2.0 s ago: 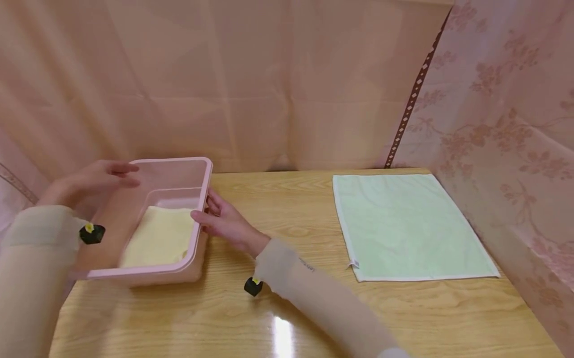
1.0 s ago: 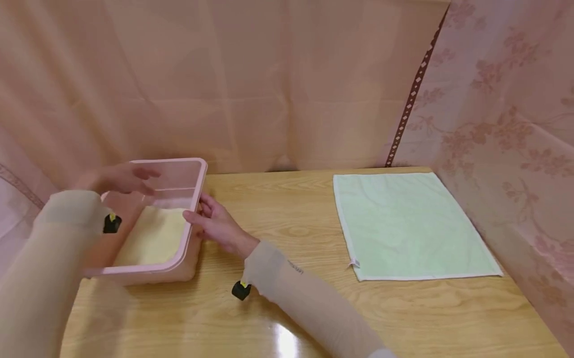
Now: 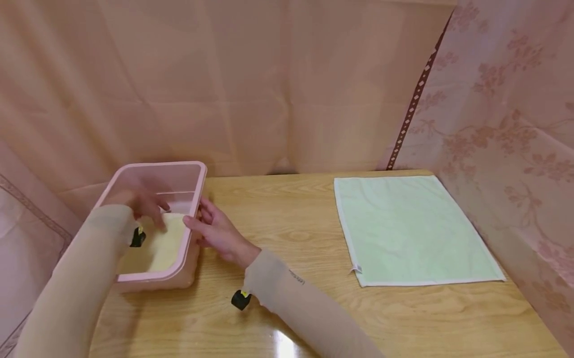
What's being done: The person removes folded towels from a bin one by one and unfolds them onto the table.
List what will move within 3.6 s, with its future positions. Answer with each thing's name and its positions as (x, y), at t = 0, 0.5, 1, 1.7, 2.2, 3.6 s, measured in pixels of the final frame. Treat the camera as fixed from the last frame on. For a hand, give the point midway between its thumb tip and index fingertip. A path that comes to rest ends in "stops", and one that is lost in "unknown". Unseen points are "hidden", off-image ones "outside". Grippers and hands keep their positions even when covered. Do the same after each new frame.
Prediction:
yellow towel: (154, 245) (153, 242) (154, 240) (147, 239) (134, 238) hidden
left hand: (170, 214) (167, 219) (167, 216) (153, 207) (144, 192) unknown

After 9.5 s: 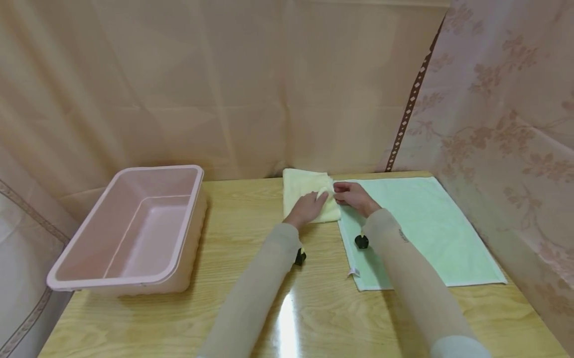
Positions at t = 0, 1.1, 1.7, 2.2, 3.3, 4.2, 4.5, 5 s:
yellow towel: (309, 195) (297, 196) (282, 195) (280, 198) (283, 201) stops
left hand: (324, 192) (269, 173) (233, 190) (226, 204) (244, 198) (250, 187) stops
right hand: (335, 190) (330, 191) (330, 191) (329, 191) (330, 184) (323, 185) stops

